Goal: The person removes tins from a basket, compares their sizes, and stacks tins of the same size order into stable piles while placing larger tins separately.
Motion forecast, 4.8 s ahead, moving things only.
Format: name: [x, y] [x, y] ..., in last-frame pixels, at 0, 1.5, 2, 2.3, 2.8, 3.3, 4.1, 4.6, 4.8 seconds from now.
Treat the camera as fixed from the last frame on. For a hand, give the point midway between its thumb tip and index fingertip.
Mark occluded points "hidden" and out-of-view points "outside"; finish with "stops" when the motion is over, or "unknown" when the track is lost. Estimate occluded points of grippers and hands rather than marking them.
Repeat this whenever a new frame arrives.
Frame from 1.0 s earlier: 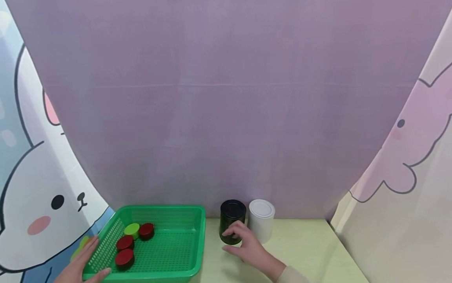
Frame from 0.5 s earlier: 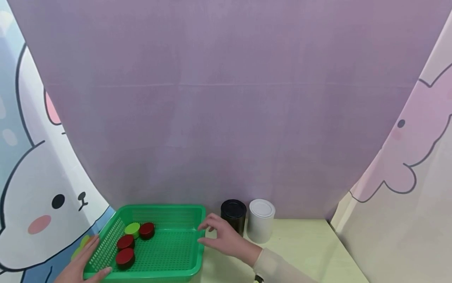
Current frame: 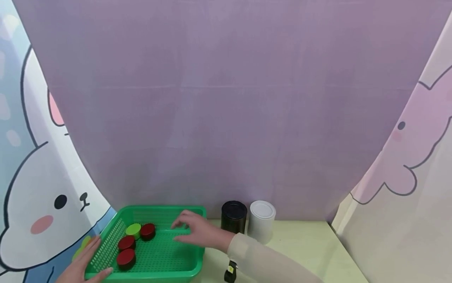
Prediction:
small red round tin: [126, 259] [126, 259] [126, 259] [126, 259] [127, 259] [131, 259] [133, 252] [144, 240] [153, 232]
right hand: [170, 235] [129, 253] [124, 255] [124, 257] [125, 260] [127, 260] [129, 252] [139, 239] [150, 232]

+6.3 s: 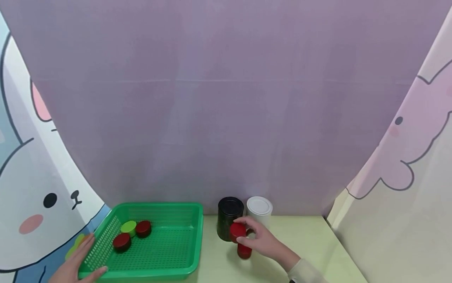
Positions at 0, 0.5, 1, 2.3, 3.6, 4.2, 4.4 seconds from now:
small red round tin: [238, 232] [245, 234] [247, 236] [246, 242] stops
right hand: [234, 230] [241, 233] [243, 235] [242, 242] [241, 235] [218, 230] [209, 230]

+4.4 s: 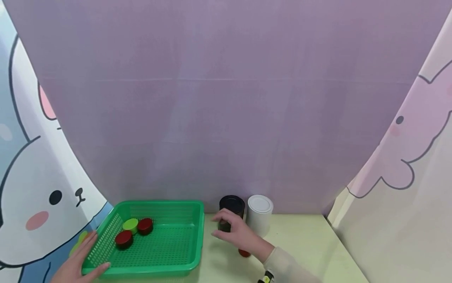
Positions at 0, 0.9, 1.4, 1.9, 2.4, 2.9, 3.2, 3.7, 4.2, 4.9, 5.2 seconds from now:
right hand: [210, 228] [173, 221] [154, 219] [145, 218] [144, 220] [141, 225] [139, 228] [139, 232] [142, 234] [141, 228] [143, 227]

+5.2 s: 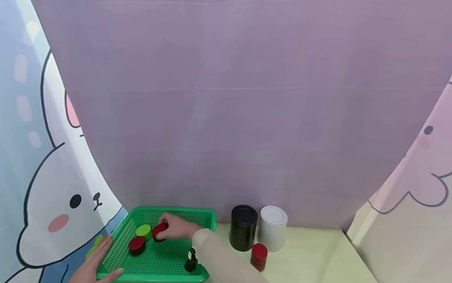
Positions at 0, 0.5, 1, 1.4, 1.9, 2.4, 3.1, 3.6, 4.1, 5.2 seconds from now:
small red round tin: [160, 232] [163, 227] [173, 227] [191, 229] [228, 233] [257, 234] [262, 240] [262, 242] stops
right hand: [155, 233] [159, 227] [169, 227] [187, 228] [224, 231] [254, 232] [259, 238] [258, 241] stops

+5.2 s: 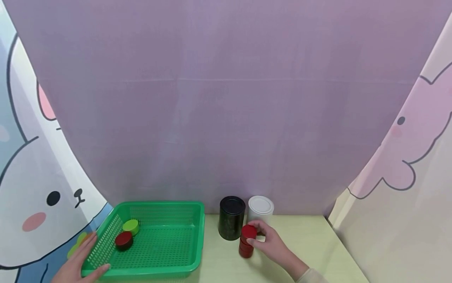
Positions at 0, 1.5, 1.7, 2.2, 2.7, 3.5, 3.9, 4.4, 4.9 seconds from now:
right hand: [245, 233] [215, 217] [205, 214] [175, 215] [146, 223] [128, 231] [129, 234] [125, 238] [122, 241]

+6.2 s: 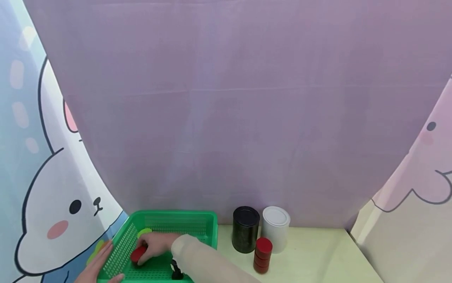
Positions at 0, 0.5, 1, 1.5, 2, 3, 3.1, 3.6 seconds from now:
small red round tin: [139, 255] [149, 241] [151, 233] [163, 233] [181, 236] [220, 240] [225, 238] [244, 232]
right hand: [135, 257] [144, 243] [146, 235] [157, 233] [175, 234] [216, 239] [221, 238] [241, 231]

